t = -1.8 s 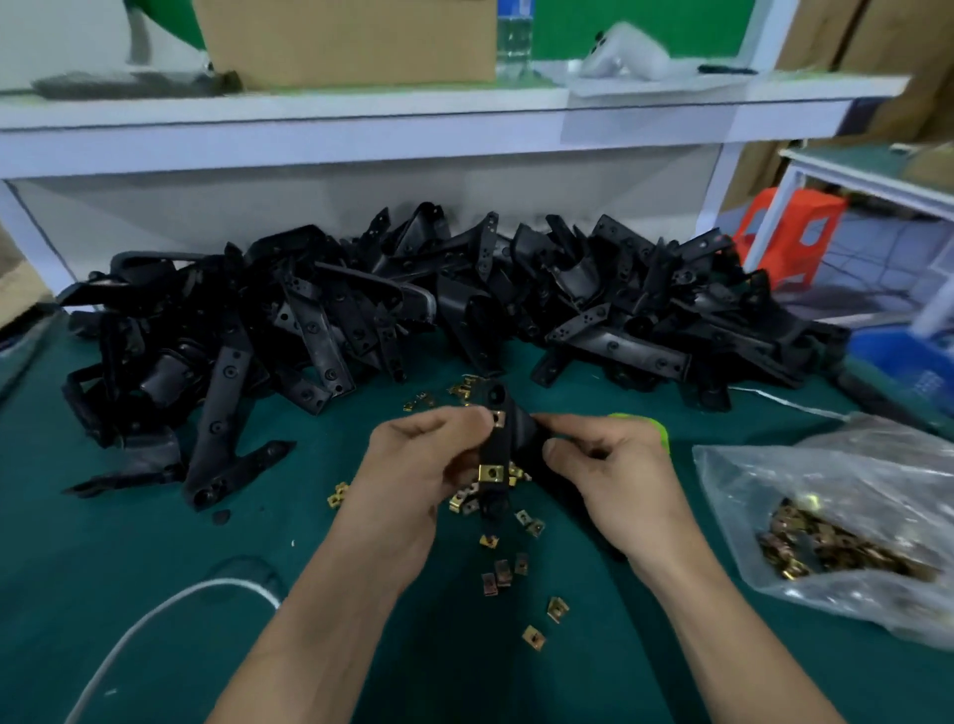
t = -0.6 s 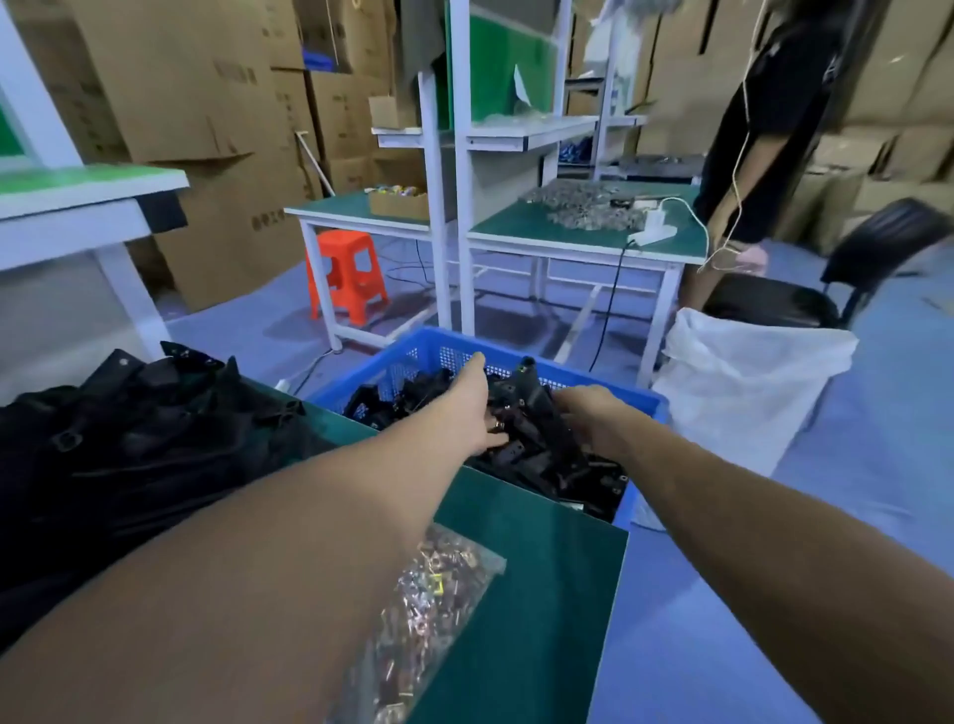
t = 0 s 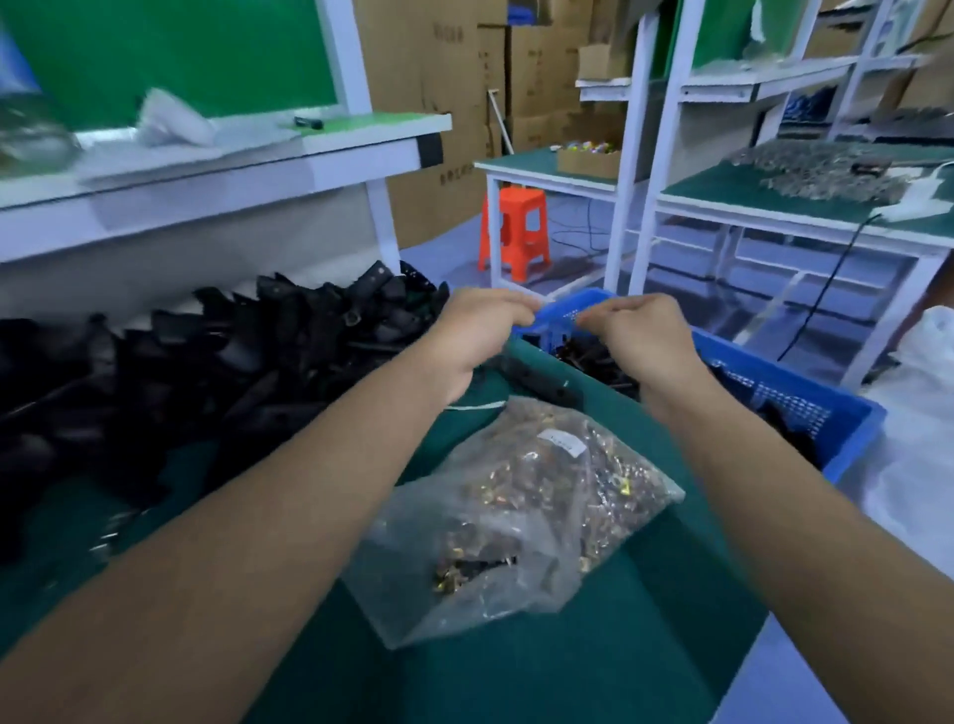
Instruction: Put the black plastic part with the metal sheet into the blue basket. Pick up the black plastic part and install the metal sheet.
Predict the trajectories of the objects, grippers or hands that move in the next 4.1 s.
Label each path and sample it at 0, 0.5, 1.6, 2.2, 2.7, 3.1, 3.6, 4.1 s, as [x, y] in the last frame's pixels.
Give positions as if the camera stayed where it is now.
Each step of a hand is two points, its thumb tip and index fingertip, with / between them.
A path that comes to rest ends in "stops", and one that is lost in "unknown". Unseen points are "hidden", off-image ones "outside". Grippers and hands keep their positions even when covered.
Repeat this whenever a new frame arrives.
black plastic bracket: [263, 427] [263, 427] [99, 548] [130, 665] [195, 645] [194, 648] [184, 651] [147, 622]
left hand: [524, 316]/[543, 305] [145, 517]/[144, 471] [26, 618]/outside outside/[18, 639] [34, 685]/[46, 658] outside outside [26, 699]/outside
right hand: [580, 321]/[580, 331] [259, 490]/[260, 477] [124, 546]/[32, 524] [131, 624]/[105, 647] [164, 610]/[144, 644] [160, 612]/[142, 644] [155, 616]/[133, 654] [158, 593]/[167, 630]

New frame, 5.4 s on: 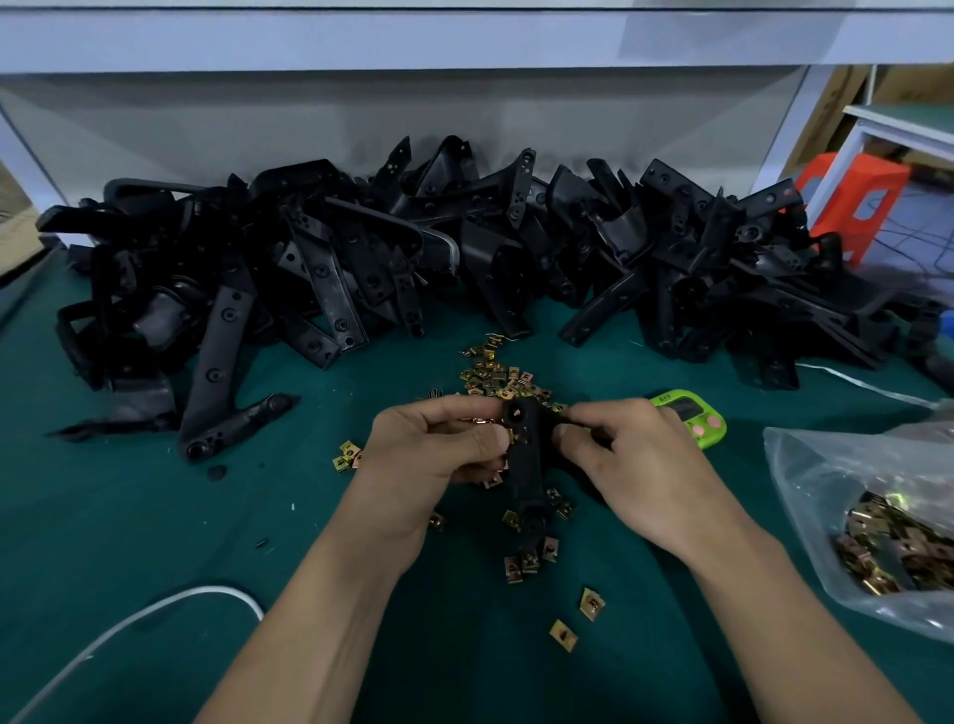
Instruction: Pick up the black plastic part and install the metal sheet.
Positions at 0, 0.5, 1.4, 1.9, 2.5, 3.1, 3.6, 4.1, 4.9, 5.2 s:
black plastic bracket: [537, 455] [534, 452] [558, 460] [558, 460] [558, 460] [558, 459] [558, 457] [556, 430] [563, 421] [554, 419]
brass metal clip: [505, 430] [505, 419] [526, 402] [524, 401] [526, 401] [525, 401] [527, 399] [537, 411] [545, 398] [531, 406]
brass metal clip: hidden hidden hidden hidden [457, 401] [467, 388] [483, 407] [521, 460] [543, 450] [602, 440]
left hand: [513, 440]/[509, 410] [459, 374]/[490, 382] [433, 437]/[438, 439] [422, 423]/[430, 387] [443, 416]/[458, 408] [468, 398]/[492, 367] [483, 423]/[504, 394] [519, 451]/[534, 451] [549, 445]/[546, 448] [559, 457]/[550, 465]
right hand: [554, 426]/[562, 452] [536, 423]/[525, 442] [549, 413]/[532, 423] [551, 411]/[535, 428] [553, 413]/[536, 425] [551, 413]/[534, 427] [554, 412]/[542, 436] [582, 403]/[604, 435] [587, 393]/[604, 435] [576, 399]/[581, 430]

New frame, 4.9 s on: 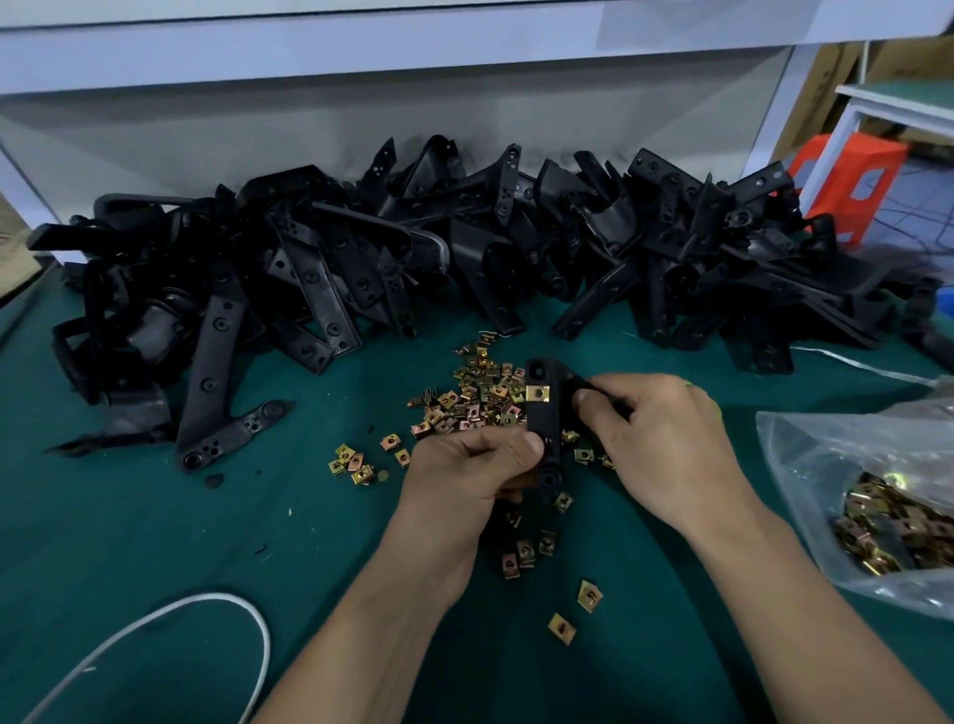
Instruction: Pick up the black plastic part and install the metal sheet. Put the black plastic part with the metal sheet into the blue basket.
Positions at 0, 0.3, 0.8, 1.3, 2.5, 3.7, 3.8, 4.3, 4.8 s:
black plastic bracket: [555, 415] [546, 413] [549, 404] outside outside hidden hidden hidden hidden
black plastic bracket: [483, 269] [483, 269] [483, 269] [483, 269] [483, 269] [483, 269] [483, 269] [480, 236] [525, 325]
brass metal clip: [537, 393] [523, 402] [524, 386] outside hidden hidden hidden hidden hidden
brass metal clip: [535, 445] [592, 432] [725, 401] [950, 349] hidden hidden hidden hidden hidden
left hand: [539, 439]/[539, 443] [551, 451]/[543, 459] [526, 414]/[538, 408] outside outside [373, 313]/[381, 298] [338, 328]/[361, 308] [392, 355]/[395, 336] [435, 320]/[458, 308]
right hand: [578, 386]/[596, 427] [567, 393]/[574, 423] [569, 386]/[579, 426] outside outside [518, 332]/[505, 296] [506, 332]/[504, 289] [500, 287]/[501, 253] [579, 410]/[542, 398]

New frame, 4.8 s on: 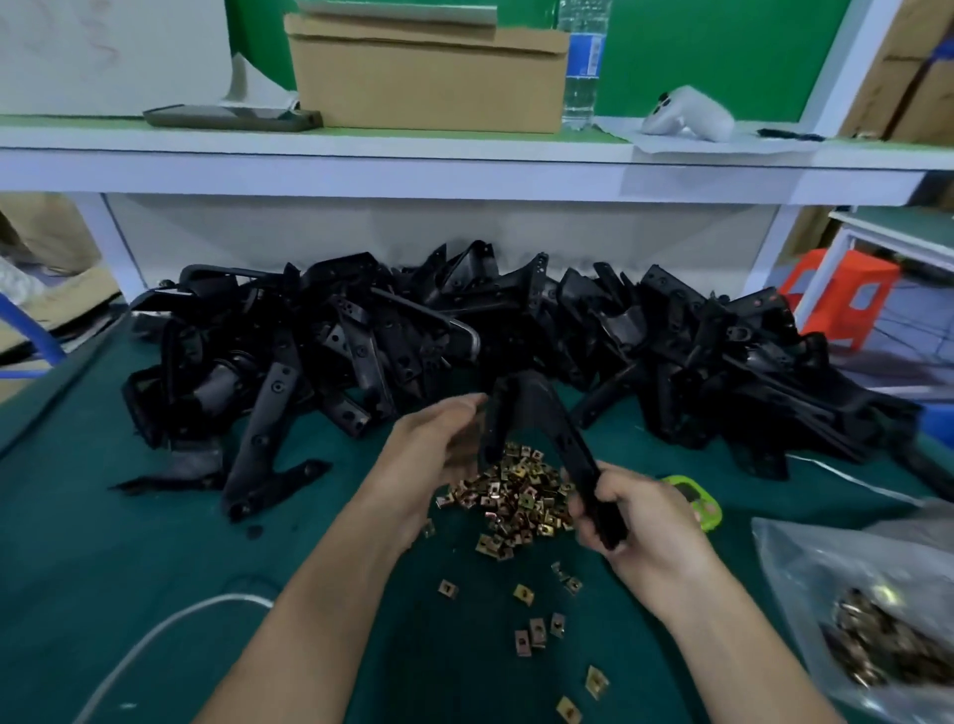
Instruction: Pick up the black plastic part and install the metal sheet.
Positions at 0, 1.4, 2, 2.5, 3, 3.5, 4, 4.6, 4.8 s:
black plastic bracket: [549, 418] [618, 470] [600, 481] [597, 478] [574, 521] [573, 495] stops
brass metal clip: hidden hidden [471, 476] [503, 472] [505, 487] [539, 509] [464, 488] [464, 490] [528, 511]
left hand: [471, 406]/[491, 397] [411, 461]/[415, 443] [468, 480]/[470, 468] [497, 471]/[505, 473] [510, 494]/[508, 470] [539, 519]/[536, 493] [454, 488]/[463, 478] [450, 484]/[472, 471] [515, 508]/[530, 486]
right hand: [591, 499]/[559, 484] [590, 486]/[596, 485] [581, 493]/[587, 501] [578, 493]/[577, 499] [581, 499]/[595, 485] [534, 528]/[537, 524] [517, 555]/[516, 567] [508, 574]/[503, 582] [541, 518]/[532, 515]

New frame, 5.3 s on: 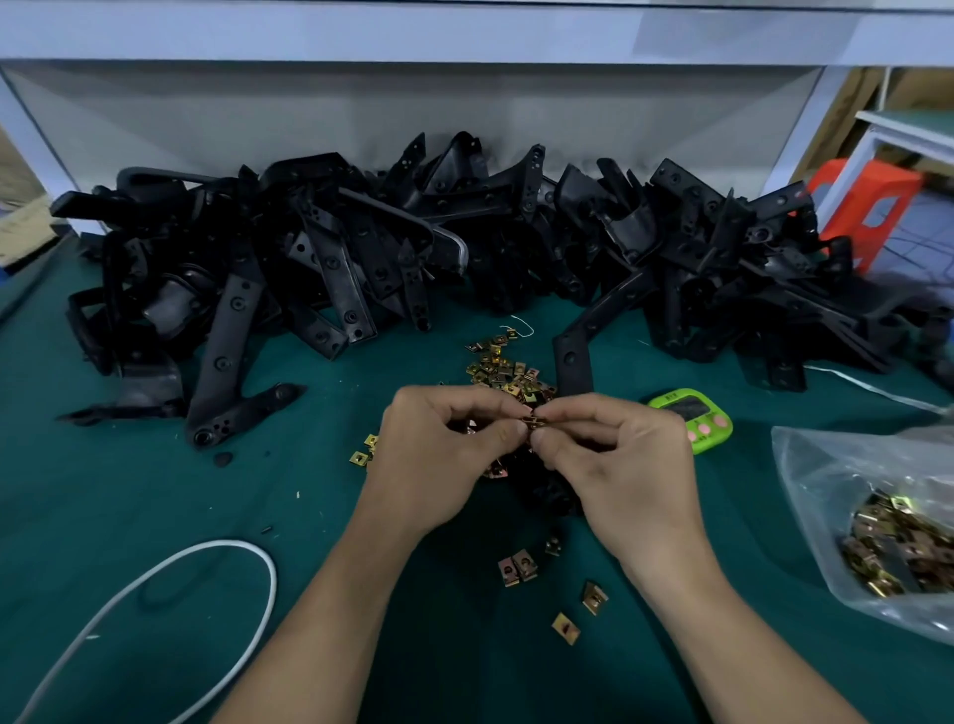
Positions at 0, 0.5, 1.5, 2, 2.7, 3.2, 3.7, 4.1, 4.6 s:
black plastic bracket: [574, 378] [574, 378] [574, 378] [574, 378] [574, 378] [595, 399] [592, 396] [582, 403] [581, 404]
brass metal clip: [532, 422] [539, 431] [536, 433] [534, 431] [488, 400] [468, 396] [493, 403] [500, 405] [494, 398]
left hand: [518, 425]/[525, 413] [531, 425]/[535, 421] [532, 426]/[532, 439] [525, 405]/[535, 431] [479, 391]/[486, 400] [463, 390]/[466, 378] [489, 400]/[492, 385] [496, 404]/[501, 389] [490, 398]/[490, 386]
right hand: [531, 431]/[533, 406] [536, 433]/[544, 442] [513, 454]/[518, 482] [526, 457]/[559, 491] [597, 407]/[626, 394] [591, 430]/[596, 436] [577, 418]/[580, 415] [571, 422]/[564, 421] [572, 423]/[566, 421]

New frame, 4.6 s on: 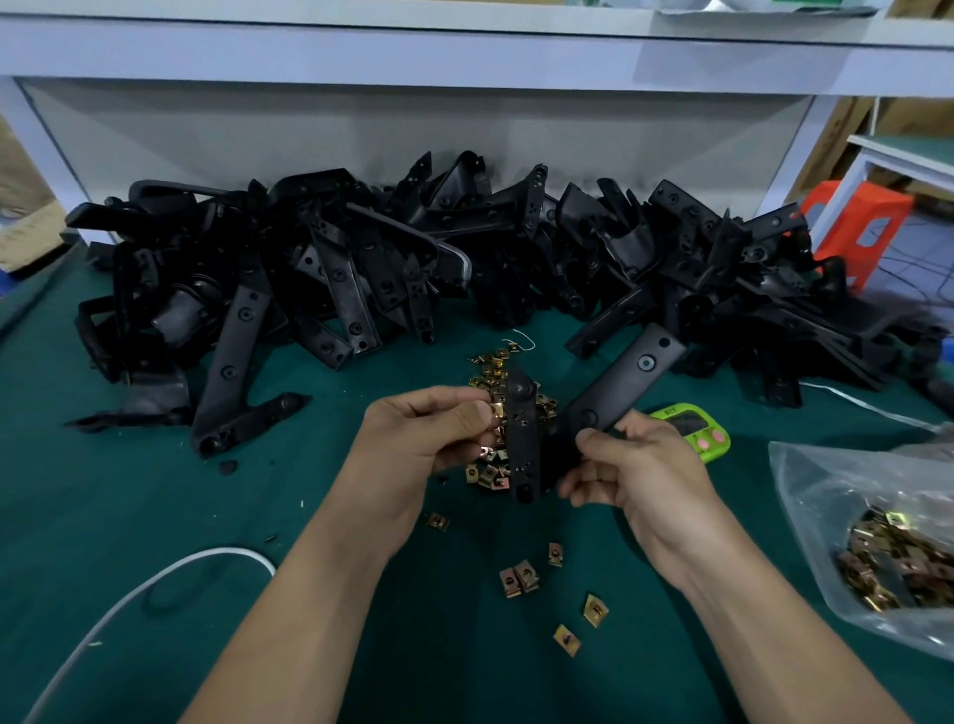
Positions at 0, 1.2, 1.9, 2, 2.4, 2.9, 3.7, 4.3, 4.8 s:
brass metal clip: [498, 411] [516, 450] [535, 402] [532, 406] [529, 406] [542, 391] [540, 390] [534, 399] [536, 386]
brass metal clip: hidden hidden hidden hidden [479, 427] [512, 431] [521, 443] [535, 447] [533, 440]
left hand: [495, 410]/[494, 398] [517, 461]/[517, 427] [461, 448]/[470, 443] [480, 467]/[480, 456] [479, 435]/[484, 420] [510, 439]/[514, 407] [515, 446]/[526, 435] [531, 442]/[529, 427] [526, 389]/[541, 405]
right hand: [573, 436]/[567, 433] [572, 448]/[571, 450] [582, 436]/[591, 436] [579, 437]/[586, 436] [578, 436]/[582, 437] [579, 431]/[589, 437] [581, 429]/[596, 436] [583, 423]/[582, 420] [578, 424]/[571, 427]

